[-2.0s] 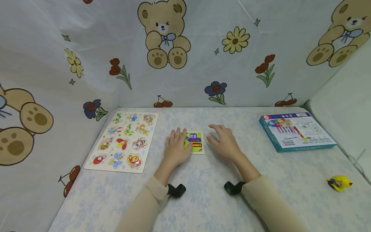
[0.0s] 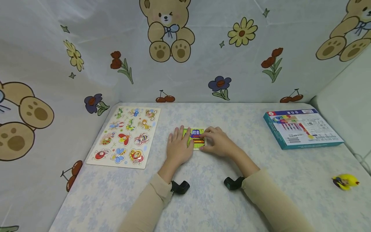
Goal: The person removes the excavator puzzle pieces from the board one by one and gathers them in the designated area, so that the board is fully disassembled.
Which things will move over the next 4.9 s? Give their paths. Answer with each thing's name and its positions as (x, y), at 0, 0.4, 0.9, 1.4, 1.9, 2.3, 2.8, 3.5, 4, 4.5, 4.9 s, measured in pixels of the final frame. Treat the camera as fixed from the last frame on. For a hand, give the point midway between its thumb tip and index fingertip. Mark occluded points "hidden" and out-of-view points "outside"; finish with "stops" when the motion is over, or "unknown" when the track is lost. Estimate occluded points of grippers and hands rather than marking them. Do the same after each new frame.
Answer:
green puzzle piece with red track: (200, 144) (200, 144) (200, 144) (200, 144) (200, 144) (201, 144) (205, 145) (249, 150) (258, 157) stops
right hand: (202, 143) (202, 144) (202, 145) (202, 145) (203, 145) (203, 145) (208, 143) (251, 146) (261, 155) (262, 158) (261, 158)

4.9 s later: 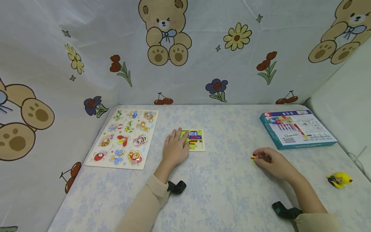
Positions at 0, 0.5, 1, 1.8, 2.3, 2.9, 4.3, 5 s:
right hand: (257, 158) (255, 157) (220, 144) (202, 138) stops

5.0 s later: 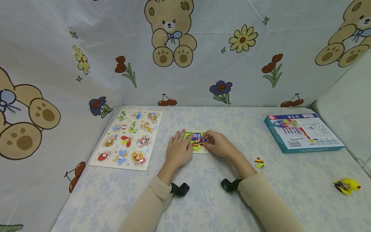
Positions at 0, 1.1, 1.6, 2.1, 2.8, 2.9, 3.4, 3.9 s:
purple and red puzzle piece: (202, 141) (231, 139) (252, 144) (254, 147) stops
right hand: (205, 142) (232, 138) (254, 144) (257, 146) (248, 141) (241, 139) (210, 136) (204, 136)

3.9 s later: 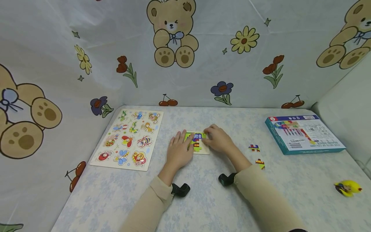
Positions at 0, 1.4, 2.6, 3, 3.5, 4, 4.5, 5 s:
green corner puzzle piece with blue window: (202, 136) (202, 136) (223, 132) (247, 133) (252, 134) stops
right hand: (205, 137) (204, 139) (227, 132) (250, 132) (255, 133) (254, 133) (222, 132) (203, 136)

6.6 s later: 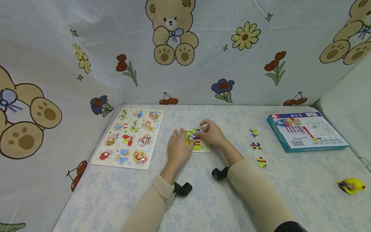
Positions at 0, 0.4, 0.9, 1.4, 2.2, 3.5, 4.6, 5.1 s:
green and blue edge puzzle piece: (197, 131) (208, 127) (233, 127) (238, 128) (238, 129) stops
purple, red and yellow puzzle piece: (197, 141) (197, 141) (197, 141) (197, 141) (197, 141) (197, 140) (198, 137) (217, 140)
right hand: (201, 130) (211, 128) (237, 127) (243, 128) (240, 128) (198, 139) (201, 136) (219, 138)

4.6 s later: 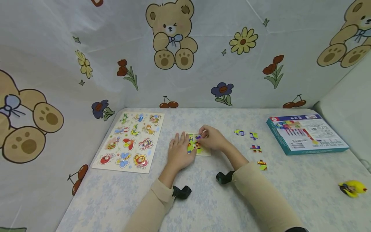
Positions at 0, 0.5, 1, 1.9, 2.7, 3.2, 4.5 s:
purple, red and yellow puzzle piece: (198, 140) (217, 143) (240, 148) stops
right hand: (201, 138) (219, 140) (242, 146) (238, 143) (206, 146) (199, 150) (199, 151)

